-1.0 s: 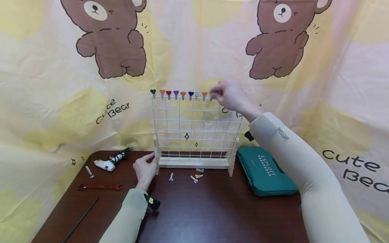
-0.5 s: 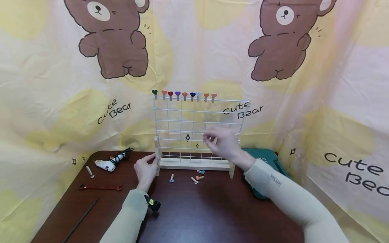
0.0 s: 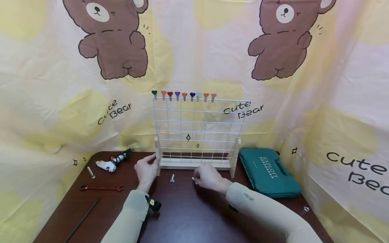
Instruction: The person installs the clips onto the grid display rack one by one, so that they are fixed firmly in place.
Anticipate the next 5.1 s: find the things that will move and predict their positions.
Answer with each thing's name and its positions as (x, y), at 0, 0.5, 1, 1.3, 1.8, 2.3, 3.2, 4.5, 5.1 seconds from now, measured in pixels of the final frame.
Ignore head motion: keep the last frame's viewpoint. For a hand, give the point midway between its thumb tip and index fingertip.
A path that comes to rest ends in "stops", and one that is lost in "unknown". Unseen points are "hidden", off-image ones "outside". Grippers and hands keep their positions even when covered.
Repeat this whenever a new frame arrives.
pale blue heart clip: (194, 180) (191, 184) (188, 188) (190, 183) (194, 173) (213, 129) (221, 97) stops
teal heart clip: (201, 171) (201, 171) (201, 171) (201, 171) (201, 171) (201, 171) (201, 171) (204, 176) (211, 165)
right hand: (198, 179) (194, 186) (192, 189) (194, 186) (197, 172) (215, 128) (223, 93) (206, 176) (215, 166)

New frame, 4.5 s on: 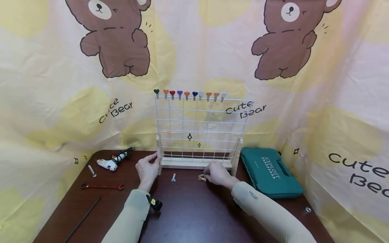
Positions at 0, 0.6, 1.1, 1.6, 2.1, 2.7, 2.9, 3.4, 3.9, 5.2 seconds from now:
teal heart clip: (205, 175) (213, 165) (232, 102) (230, 97) stops
orange heart clip: (201, 178) (201, 178) (201, 178) (201, 178) (201, 178) (199, 173) (209, 148) (242, 93) (238, 97) (238, 97)
right hand: (207, 175) (217, 166) (234, 104) (232, 94) (210, 148) (202, 174) (210, 150) (245, 92) (242, 95) (179, 180)

